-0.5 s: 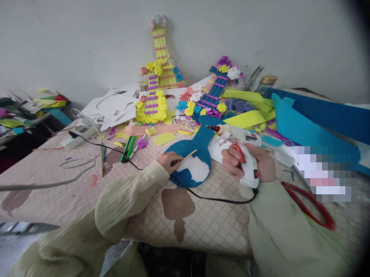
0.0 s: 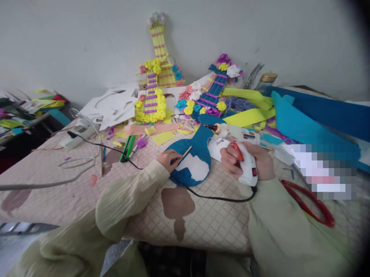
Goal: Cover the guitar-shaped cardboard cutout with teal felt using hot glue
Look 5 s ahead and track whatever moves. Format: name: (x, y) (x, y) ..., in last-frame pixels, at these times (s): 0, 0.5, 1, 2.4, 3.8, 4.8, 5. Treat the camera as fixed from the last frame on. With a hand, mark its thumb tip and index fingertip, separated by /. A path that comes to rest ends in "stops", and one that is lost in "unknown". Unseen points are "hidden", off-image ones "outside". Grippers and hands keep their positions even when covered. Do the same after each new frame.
thin wooden stick: (184, 155) (185, 156) (185, 156) (187, 155) (186, 157) (167, 156) (177, 154)
left hand: (178, 160)/(184, 158) (182, 158)/(186, 157) (182, 158)/(187, 158) (178, 162)/(181, 160) (182, 163)/(187, 162) (160, 149)/(160, 144) (174, 158)/(173, 147)
right hand: (245, 144)/(240, 157) (243, 144)/(238, 158) (242, 145)/(236, 159) (243, 146)/(236, 158) (242, 145)/(234, 157) (237, 147)/(231, 160) (236, 146)/(230, 159)

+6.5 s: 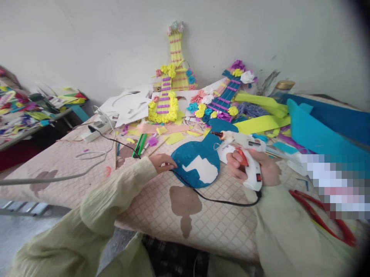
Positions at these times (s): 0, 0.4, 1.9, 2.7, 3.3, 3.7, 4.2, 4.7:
white hot glue gun: (245, 150) (246, 150) (238, 151) (227, 157) (219, 161) (214, 158) (211, 157) (209, 157)
left hand: (173, 167)/(176, 169) (173, 174)/(171, 174) (103, 264)/(113, 241) (188, 163)/(187, 163) (188, 163)/(187, 163) (187, 162)/(188, 164) stops
right hand: (249, 151)/(244, 162) (250, 151)/(244, 160) (244, 152)/(237, 163) (218, 159)/(221, 171) (211, 165)/(216, 178) (208, 162)/(212, 174) (204, 161)/(212, 175) (203, 162)/(211, 175)

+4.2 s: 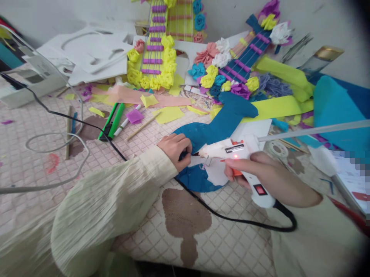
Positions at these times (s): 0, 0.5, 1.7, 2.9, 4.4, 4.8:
white hot glue gun: (235, 152) (234, 151) (239, 152) (333, 139) (342, 209) (330, 207)
thin wooden stick: (144, 126) (144, 126) (144, 126) (148, 119) (196, 150) (197, 151)
left hand: (188, 154)/(189, 154) (186, 153)/(188, 154) (186, 153)/(188, 154) (140, 128)/(139, 130) (186, 156)/(194, 155) (188, 157)/(195, 156)
right hand: (225, 158)/(234, 178) (223, 159)/(235, 180) (226, 159)/(244, 182) (332, 129)/(326, 162) (364, 218)/(347, 245) (349, 215)/(329, 237)

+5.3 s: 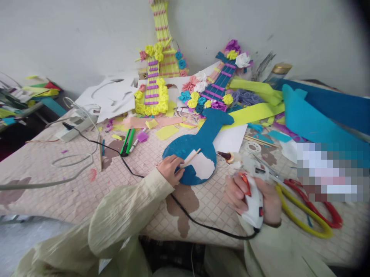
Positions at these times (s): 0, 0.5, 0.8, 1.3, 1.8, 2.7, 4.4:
teal guitar-shaped cardboard cutout: (195, 151) (195, 151) (195, 151) (195, 151) (195, 151) (195, 151) (122, 182)
white hot glue gun: (247, 175) (249, 176) (250, 177) (250, 177) (250, 178) (252, 184) (205, 140)
thin wooden stick: (190, 159) (185, 156) (186, 158) (187, 159) (188, 159) (178, 155) hidden
left hand: (183, 169)/(185, 167) (177, 165)/(181, 162) (179, 165)/(183, 165) (180, 164)/(185, 162) (181, 166)/(187, 163) (166, 164)/(169, 162) (89, 194)/(91, 188)
right hand: (256, 179)/(248, 194) (255, 179)/(246, 194) (255, 179)/(246, 194) (256, 180)/(247, 194) (255, 180)/(247, 195) (258, 184)/(247, 197) (205, 139)/(209, 144)

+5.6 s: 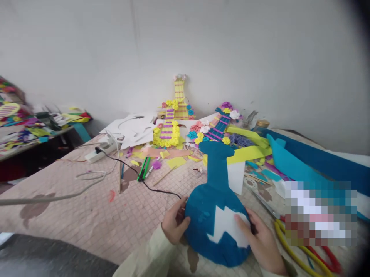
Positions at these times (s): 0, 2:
teal guitar-shaped cardboard cutout: (218, 214) (175, 202)
white hot glue gun: (202, 172) (219, 179)
left hand: (192, 217)/(189, 199) (151, 203)/(151, 196)
right hand: (237, 218)/(239, 208) (229, 182)/(233, 195)

